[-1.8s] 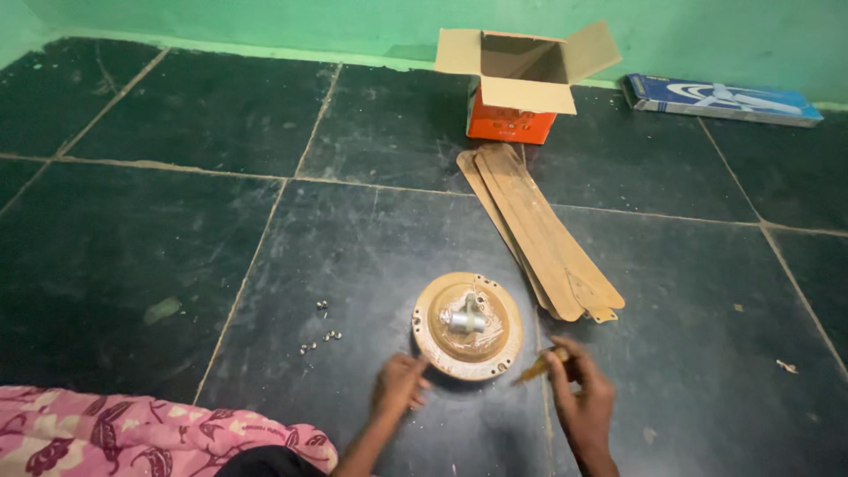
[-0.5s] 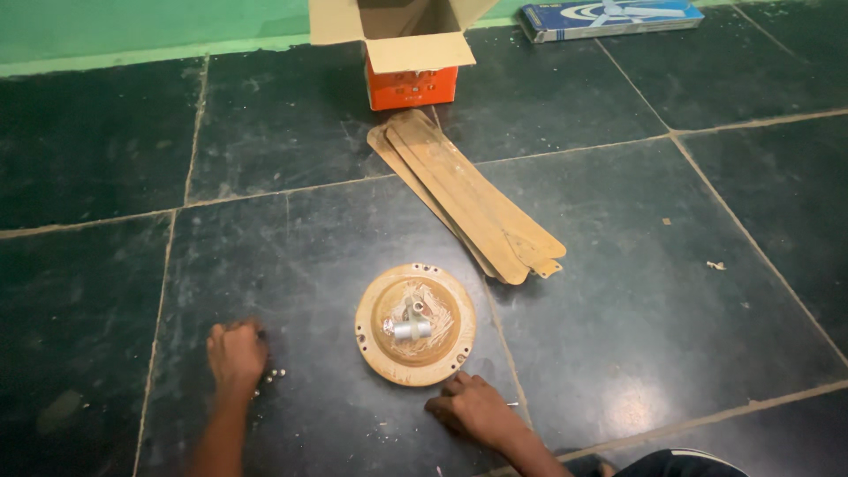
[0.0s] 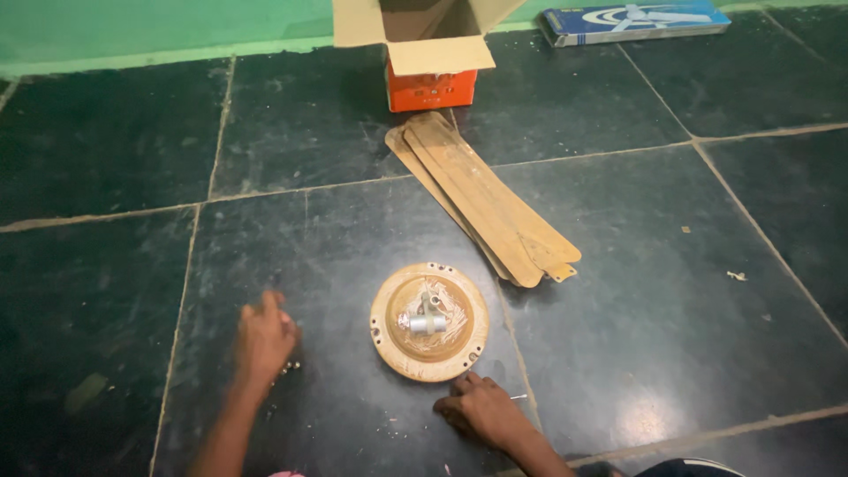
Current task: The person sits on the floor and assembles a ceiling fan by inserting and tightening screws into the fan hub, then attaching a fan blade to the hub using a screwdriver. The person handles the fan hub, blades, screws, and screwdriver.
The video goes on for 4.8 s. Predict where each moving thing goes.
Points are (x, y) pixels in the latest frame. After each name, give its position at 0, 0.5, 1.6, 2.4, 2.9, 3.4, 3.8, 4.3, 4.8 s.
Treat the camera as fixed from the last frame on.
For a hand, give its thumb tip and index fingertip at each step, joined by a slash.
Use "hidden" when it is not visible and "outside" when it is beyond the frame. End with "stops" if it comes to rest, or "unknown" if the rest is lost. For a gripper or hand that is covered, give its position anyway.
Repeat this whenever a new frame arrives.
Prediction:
left hand: (286, 319)/(277, 299) (421, 381)/(409, 347) (413, 370)/(394, 351) (402, 369)/(372, 352) (402, 377)/(377, 362) (406, 381)/(385, 365) (405, 379)/(387, 360) (408, 378)/(388, 354) (414, 375)/(386, 356)
right hand: (446, 416)/(439, 409) (450, 416)/(435, 408) (495, 350)/(498, 317) (498, 388)/(477, 364) (492, 381)/(491, 325) (488, 396)/(478, 373) (485, 354)/(479, 342) (483, 358)/(477, 351) (485, 359)/(475, 352)

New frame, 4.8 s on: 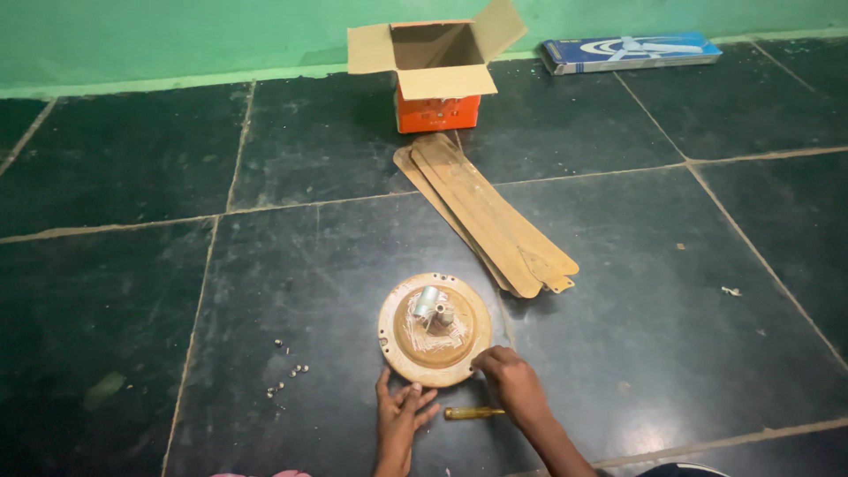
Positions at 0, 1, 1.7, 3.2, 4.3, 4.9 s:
yellow screwdriver: (474, 412) (474, 412) (465, 426) (490, 350) (483, 352) (485, 355)
left hand: (417, 386)/(391, 368) (416, 389)/(388, 370) (413, 386)/(386, 370) (415, 388)/(384, 370) (481, 365)/(478, 347) (486, 362)/(474, 346)
right hand: (487, 371)/(477, 365) (479, 365)/(484, 361) (470, 421)/(469, 412) (486, 359)/(492, 338) (485, 359)/(487, 341) (485, 366)/(481, 338)

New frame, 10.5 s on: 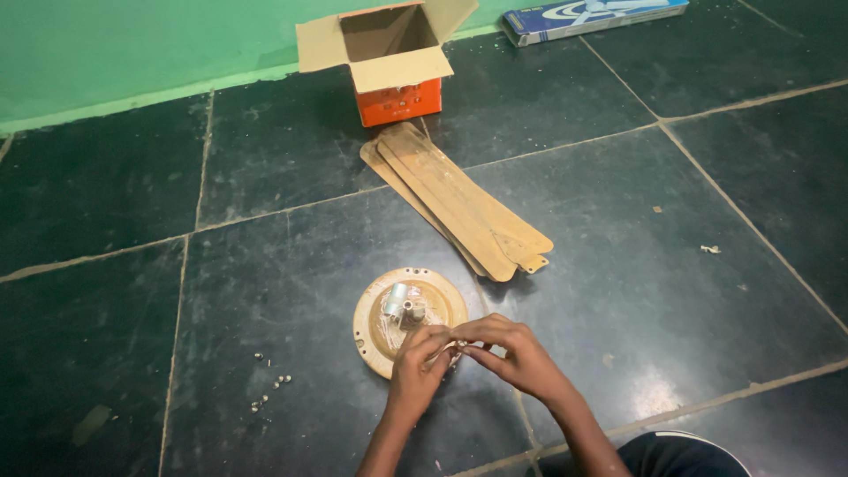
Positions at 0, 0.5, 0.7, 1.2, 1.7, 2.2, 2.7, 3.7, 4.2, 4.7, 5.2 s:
left hand: (449, 355)/(451, 334) (456, 358)/(447, 337) (451, 355)/(449, 338) (468, 353)/(449, 330) (459, 353)/(447, 342) (458, 354)/(452, 338) (458, 353)/(453, 337) (390, 380)/(362, 377) (379, 371)/(377, 368) stops

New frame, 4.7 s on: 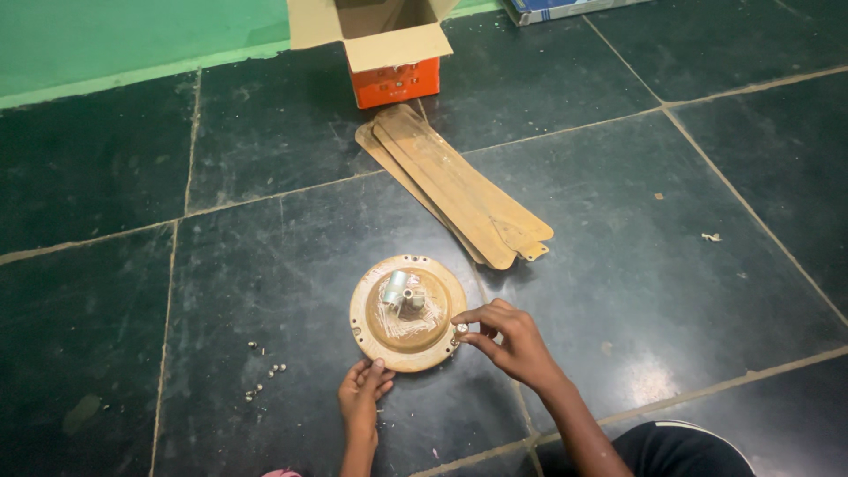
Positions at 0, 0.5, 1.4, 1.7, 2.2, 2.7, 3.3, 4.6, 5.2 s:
yellow screwdriver: (460, 330) (456, 334) (464, 329) (469, 322) (470, 326) (489, 319) (494, 334) (483, 331) (494, 318)
left hand: (379, 362)/(377, 358) (380, 363)/(375, 359) (385, 365)/(380, 363) (385, 364)/(381, 361) (394, 363)/(385, 360) (399, 365)/(389, 365) (401, 364)/(390, 365) (398, 352)/(392, 356) (364, 359)/(355, 355)
right hand: (461, 340)/(457, 319) (460, 344)/(449, 323) (462, 340)/(445, 312) (472, 328)/(460, 316) (466, 330)/(473, 322) (487, 314)/(503, 313) (489, 325)/(511, 329) (486, 340)/(492, 326) (506, 328)/(505, 309)

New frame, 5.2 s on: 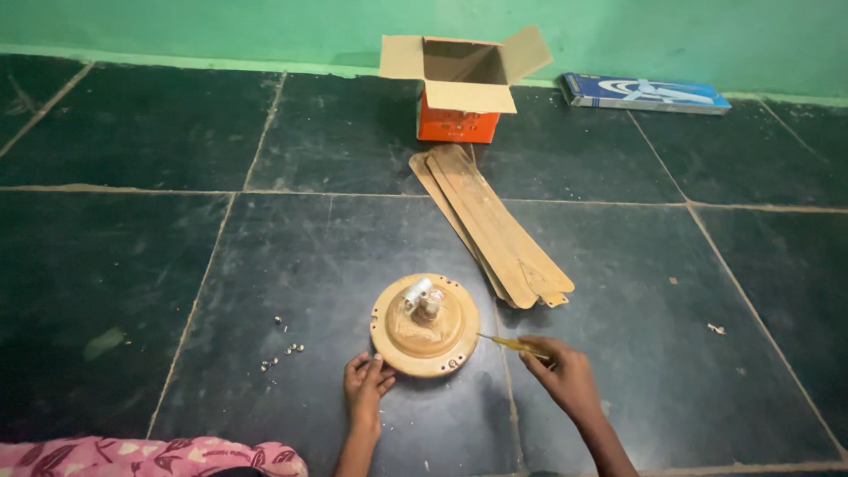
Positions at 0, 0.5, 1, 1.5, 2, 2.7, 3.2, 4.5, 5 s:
yellow screwdriver: (514, 344) (506, 341) (497, 357) (509, 348) (502, 360) (531, 336) (492, 359) (500, 356) (505, 363)
small metal screw: hidden hidden hidden hidden hidden (376, 361) (348, 335) hidden hidden
left hand: (377, 358)/(368, 354) (370, 359)/(376, 350) (367, 356)/(372, 343) (373, 358)/(376, 347) (367, 356)/(368, 344) (376, 363)/(370, 356) (347, 336)/(341, 331) (316, 313)/(308, 313) (412, 349)/(411, 344)
right hand: (524, 356)/(526, 339) (515, 353)/(514, 337) (507, 366)/(506, 350) (518, 359)/(519, 342) (512, 371)/(510, 354) (536, 346)/(540, 337) (495, 370)/(505, 362) (502, 379)/(508, 350) (505, 382)/(514, 369)

